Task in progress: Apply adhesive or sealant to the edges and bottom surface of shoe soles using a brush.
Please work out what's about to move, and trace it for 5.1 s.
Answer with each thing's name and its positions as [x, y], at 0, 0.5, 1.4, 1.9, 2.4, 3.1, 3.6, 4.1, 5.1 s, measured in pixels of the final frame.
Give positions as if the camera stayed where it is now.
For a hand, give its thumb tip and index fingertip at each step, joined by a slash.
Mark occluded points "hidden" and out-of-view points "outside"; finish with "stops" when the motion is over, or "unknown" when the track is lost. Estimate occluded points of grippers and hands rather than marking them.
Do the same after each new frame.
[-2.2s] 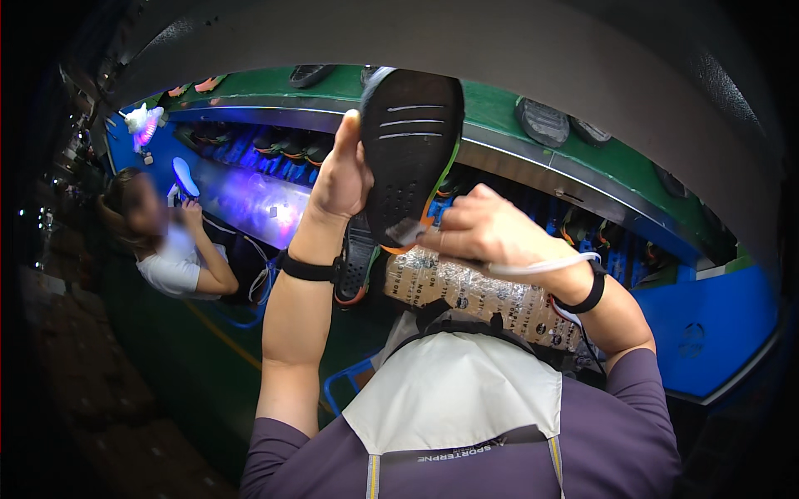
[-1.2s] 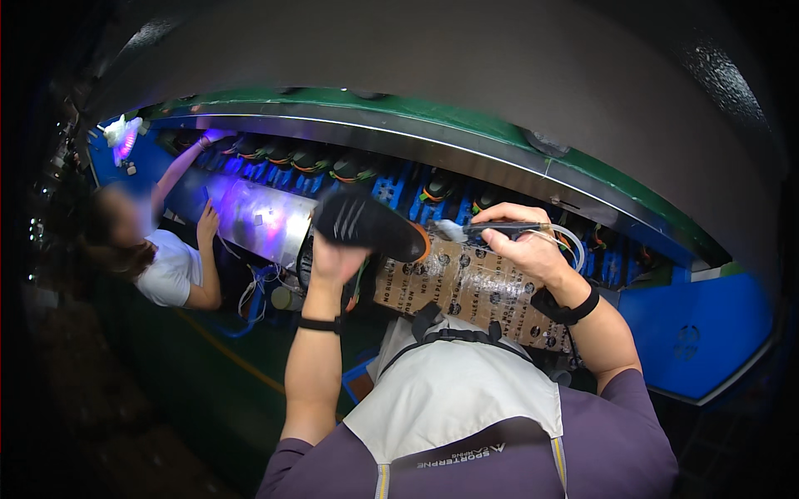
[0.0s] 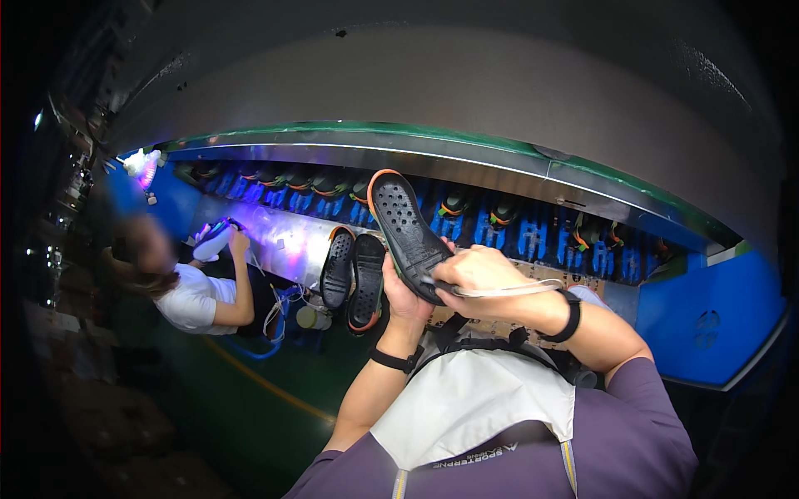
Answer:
glue brush with feed tube: [459, 288] [416, 243] [426, 304] [449, 323] [451, 302] [467, 282] [475, 190] [465, 210] [476, 247]
black sole with orange-green rim: [409, 237] [416, 252] [366, 231] [345, 225] [365, 201] [443, 208] [435, 235] [416, 237] [374, 235]
left hand: [390, 253]/[429, 233] [387, 256]/[420, 232] [349, 252]/[397, 224] [315, 248]/[382, 209] [310, 226]/[390, 193] [405, 190]/[433, 194] [397, 231]/[450, 230] [374, 250]/[411, 228] [373, 268]/[364, 225]
right hand: [444, 290]/[442, 276] [412, 248]/[400, 230] [426, 320]/[404, 306] [445, 336]/[418, 327] [459, 321]/[431, 306] [471, 292]/[446, 276] [465, 199]/[457, 174] [459, 213]/[450, 204] [461, 257]/[454, 248]

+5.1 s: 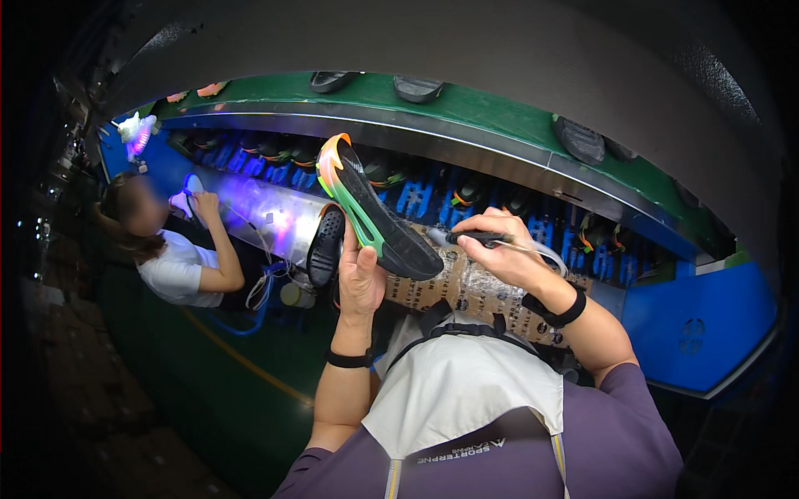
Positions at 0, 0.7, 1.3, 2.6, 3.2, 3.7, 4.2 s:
glue brush with feed tube: [477, 237] [501, 249] [503, 249] [497, 232] [492, 220] [437, 208] [423, 194]
black sole with orange-green rim: [375, 215] [299, 152] [296, 79] stops
black sole with orange-green rim: [212, 89] [212, 89] [212, 89] [237, 105] [234, 134] [375, 228] [412, 243]
left hand: [370, 249]/[363, 203] [248, 152]/[320, 131] [285, 102]/[259, 99] [239, 82]/[241, 79] [244, 137]/[244, 132] [340, 223]/[384, 198] [357, 224]/[399, 198]
right hand: [462, 245]/[455, 235] [495, 254]/[493, 243] [494, 254]/[494, 244] [495, 237]/[494, 227] [493, 222]/[489, 215] [434, 216]/[427, 204] [411, 201]/[406, 187]

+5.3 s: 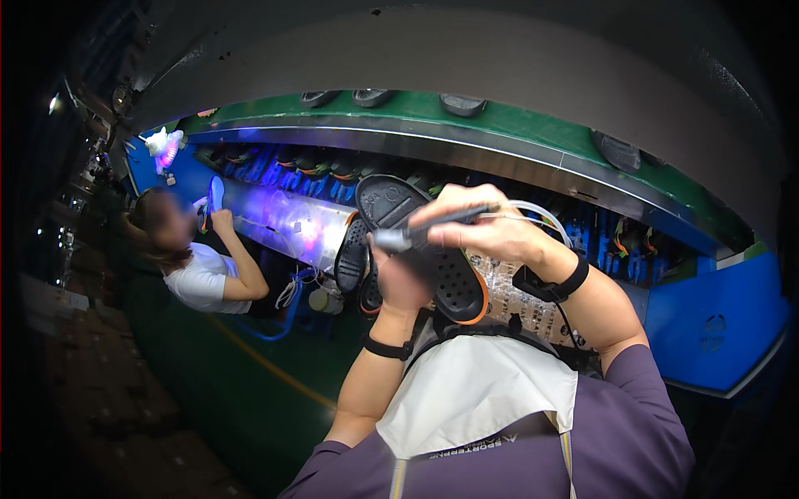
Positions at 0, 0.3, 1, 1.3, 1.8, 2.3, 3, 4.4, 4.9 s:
glue brush with feed tube: [432, 225] [439, 228] [443, 290] [444, 290] [449, 263] [452, 247] [505, 239] [444, 214] [460, 199]
black sole with orange-green rim: [422, 249] [415, 246] [346, 211] [333, 201] [370, 168] [434, 172] [442, 298] [436, 228] [426, 220]
left hand: [364, 234]/[413, 204] [358, 228]/[402, 202] [295, 211]/[357, 172] [271, 200]/[347, 156] [293, 147]/[396, 121] [421, 120]/[451, 154] [416, 283]/[445, 290] [405, 237]/[440, 215] [392, 229]/[428, 208]
right hand: [432, 241]/[418, 222] [438, 257]/[423, 239] [437, 301]/[414, 284] [446, 299]/[410, 284] [448, 276]/[419, 257] [455, 266]/[430, 251] [496, 242]/[491, 237] [435, 219]/[428, 197] [441, 211]/[436, 187]

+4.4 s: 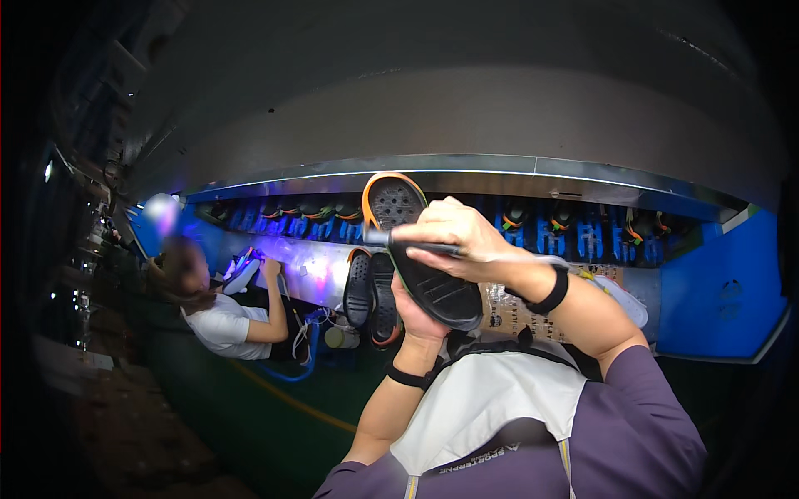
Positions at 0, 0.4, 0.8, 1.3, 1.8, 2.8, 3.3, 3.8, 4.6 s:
glue brush with feed tube: [422, 245] [434, 229] [430, 270] [436, 283] [451, 287] [477, 294] [467, 205] [470, 220] [469, 259]
black sole with orange-green rim: [422, 256] [411, 248] [395, 236] [362, 231] [353, 218] [445, 220] [436, 246] [425, 252] [386, 253]
left hand: [396, 266]/[426, 241] [382, 262]/[414, 236] [378, 263]/[407, 237] [339, 261]/[398, 220] [324, 253]/[390, 208] [404, 210]/[432, 209] [403, 252]/[449, 239] [390, 274]/[426, 249] [378, 286]/[387, 246]
right hand: [415, 250]/[403, 232] [418, 243]/[408, 222] [424, 282]/[405, 270] [439, 299]/[416, 285] [459, 303]/[430, 286] [482, 304]/[456, 301] [460, 216]/[451, 196] [465, 226]/[457, 218] [459, 268]/[449, 260]

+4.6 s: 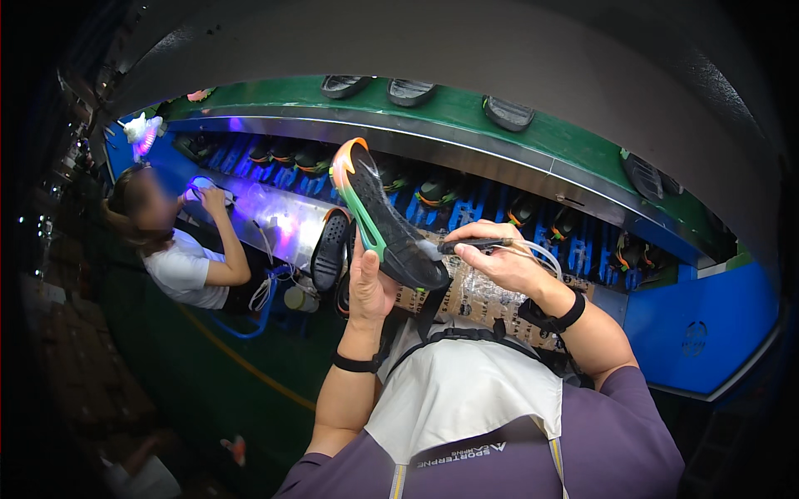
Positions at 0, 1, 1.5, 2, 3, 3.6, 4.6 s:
glue brush with feed tube: [472, 245] [500, 240] [493, 249] [495, 242] [504, 225] [500, 221] [430, 190]
black sole with orange-green rim: [385, 218] [361, 244] [285, 92] [289, 100] hidden hidden hidden
black sole with orange-green rim: [200, 95] [200, 95] [200, 95] hidden hidden [249, 131] [419, 230]
left hand: [371, 252]/[383, 212] [325, 259]/[373, 239] [253, 122]/[297, 100] [297, 106]/[276, 93] [262, 82]/[252, 85] [258, 137]/[252, 133] [369, 222]/[411, 202]
right hand: [460, 252]/[450, 241] [493, 245]/[489, 235] [487, 256]/[484, 243] [490, 248]/[488, 237] [499, 231]/[498, 226] [497, 224]/[491, 219] [419, 196]/[414, 181]

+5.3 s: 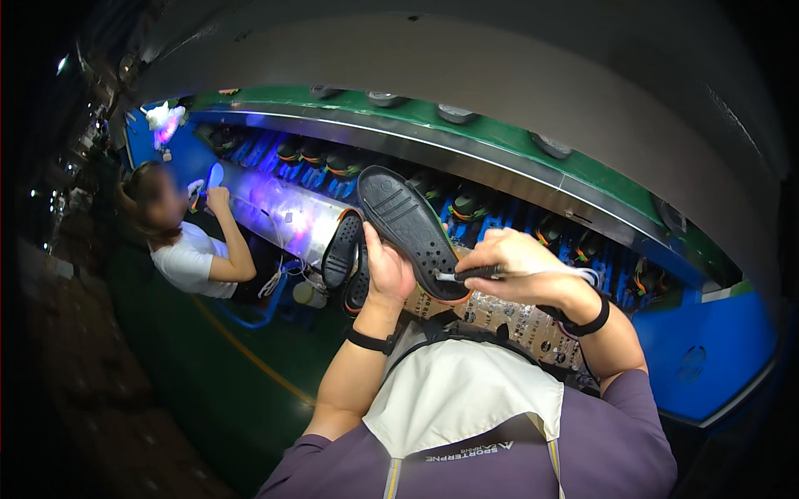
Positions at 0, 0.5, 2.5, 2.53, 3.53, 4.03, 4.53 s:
glue brush with feed tube: [481, 272] [457, 209] [473, 259] [465, 254] [468, 270] [509, 248] [466, 243]
black sole with orange-green rim: [409, 232] [439, 251] [384, 179] [376, 180] [456, 199] [410, 273] [420, 262]
left hand: [367, 221]/[413, 203] [385, 231]/[425, 212] [324, 148]/[417, 133] [314, 152]/[407, 131] [448, 149]/[468, 186] [367, 261]/[413, 270] [399, 269]/[433, 260]
right hand: [473, 286]/[462, 273] [451, 224]/[440, 202] [460, 279]/[443, 256] [455, 276]/[440, 253] [461, 287]/[441, 271] [502, 253]/[496, 246] [453, 246]/[451, 240]

